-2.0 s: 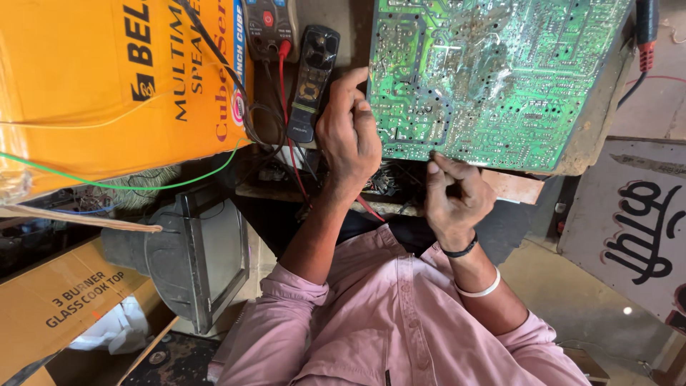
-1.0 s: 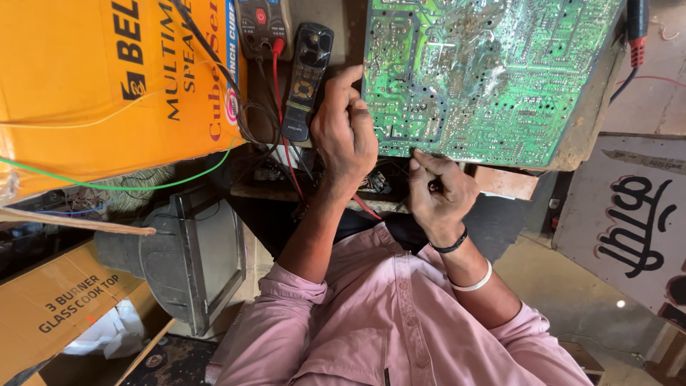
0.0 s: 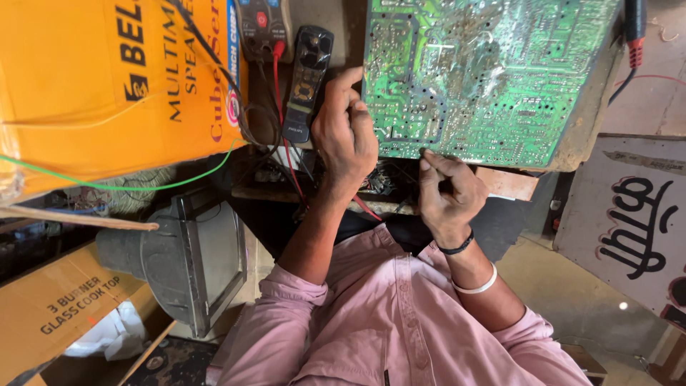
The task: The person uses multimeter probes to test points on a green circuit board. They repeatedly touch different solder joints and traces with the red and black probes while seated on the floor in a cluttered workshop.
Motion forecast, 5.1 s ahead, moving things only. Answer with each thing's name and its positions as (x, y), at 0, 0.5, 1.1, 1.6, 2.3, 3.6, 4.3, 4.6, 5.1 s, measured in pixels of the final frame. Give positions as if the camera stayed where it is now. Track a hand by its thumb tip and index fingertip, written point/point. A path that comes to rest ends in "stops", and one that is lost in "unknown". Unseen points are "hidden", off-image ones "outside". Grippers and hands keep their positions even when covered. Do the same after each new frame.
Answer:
red multimeter probe: (361, 205) (361, 205) (361, 205) (361, 205) hidden hidden (364, 189) (382, 226) (222, 259)
black multimeter probe: hidden hidden hidden hidden hidden hidden (353, 207) (318, 224) (235, 264)
left hand: (355, 103)/(358, 68) (355, 104)/(357, 69) (357, 104)/(359, 68) (356, 105)/(358, 70) (344, 166)/(332, 140) (317, 184)/(300, 187) (350, 241)/(359, 205) (396, 247)/(396, 249) (216, 262)/(262, 246)
right hand: (424, 156)/(427, 153) (430, 162)/(435, 161) (427, 164)/(429, 164) (422, 165)/(425, 160) (397, 193)/(399, 182) (326, 221)/(326, 193) (361, 236)/(354, 235) (397, 274)/(372, 216) (427, 206)/(427, 197)

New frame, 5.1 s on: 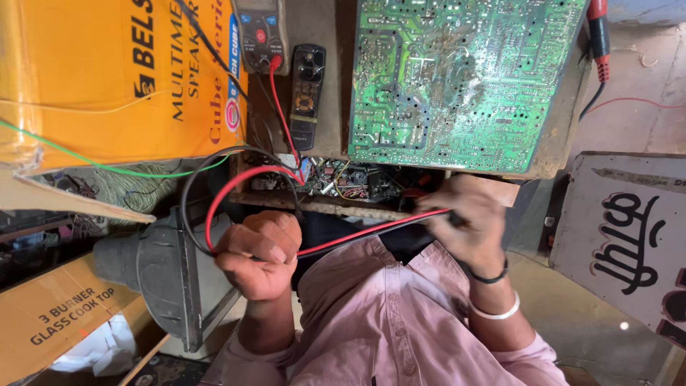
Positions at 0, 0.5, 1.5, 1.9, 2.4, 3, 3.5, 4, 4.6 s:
red multimeter probe: (238, 255) (531, 208) (410, 235) (344, 173) (344, 142) (343, 139) (343, 142) (346, 148) (348, 145)
black multimeter probe: (252, 258) (518, 226) (445, 235) (488, 179) (466, 149) (443, 139) (433, 137) stops
left hand: (235, 255)/(276, 243) (332, 214)/(332, 210) (409, 225)/(416, 209) (351, 174)/(352, 143) (350, 145)/(354, 123) (343, 144)/(347, 122) (343, 143)/(348, 126) (346, 146)/(352, 130) (349, 146)/(354, 130)
right hand: (427, 213)/(426, 205) (581, 269)/(570, 253) (419, 227)/(429, 207) (480, 179)/(489, 171) (461, 152)/(462, 139) (441, 152)/(441, 130) (435, 152)/(434, 132) stops

